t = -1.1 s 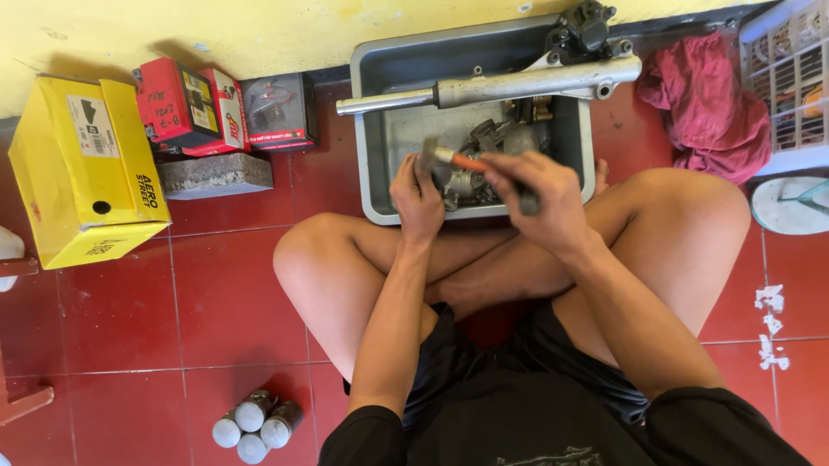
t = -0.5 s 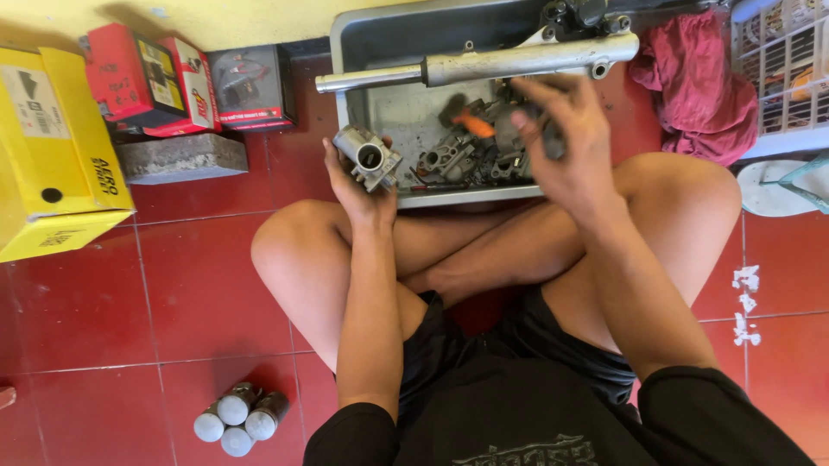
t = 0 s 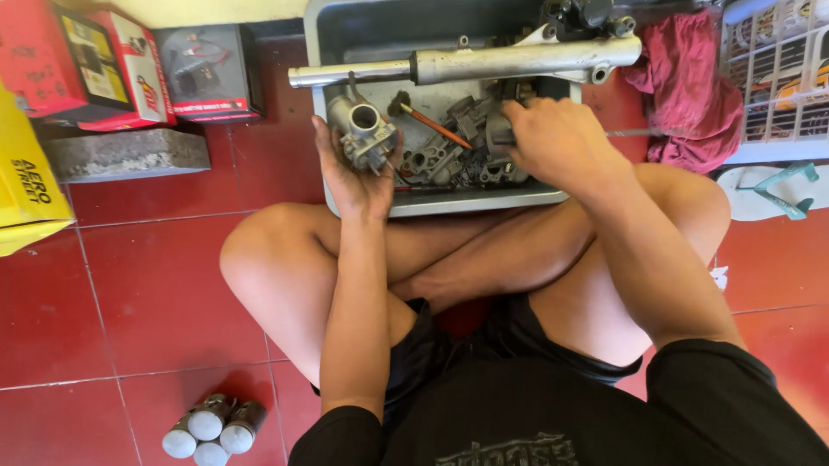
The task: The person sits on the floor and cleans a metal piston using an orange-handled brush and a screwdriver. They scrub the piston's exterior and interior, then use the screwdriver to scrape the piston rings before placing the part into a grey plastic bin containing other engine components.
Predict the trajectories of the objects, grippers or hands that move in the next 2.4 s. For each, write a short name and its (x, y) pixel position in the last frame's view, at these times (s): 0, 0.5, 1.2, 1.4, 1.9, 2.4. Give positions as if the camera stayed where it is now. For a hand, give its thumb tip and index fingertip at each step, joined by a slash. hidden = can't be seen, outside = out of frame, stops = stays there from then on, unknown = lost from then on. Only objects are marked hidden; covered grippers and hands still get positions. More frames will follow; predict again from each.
silver metal carburetor: (363, 129) (358, 140) (365, 139) (373, 140) (412, 150) (418, 152)
black-handled screwdriver: (570, 133) (528, 149) (571, 111) (588, 138) (574, 124) (612, 131)
left hand: (309, 116)/(344, 108) (305, 123)/(335, 116) (316, 130)/(350, 109) (328, 130)/(341, 113) (425, 150)/(407, 124) (429, 151)/(412, 127)
right hand: (516, 147)/(517, 112) (468, 144)/(443, 118) (503, 98)/(503, 70) (519, 130)/(523, 131) (519, 120)/(519, 108) (520, 131)/(536, 96)

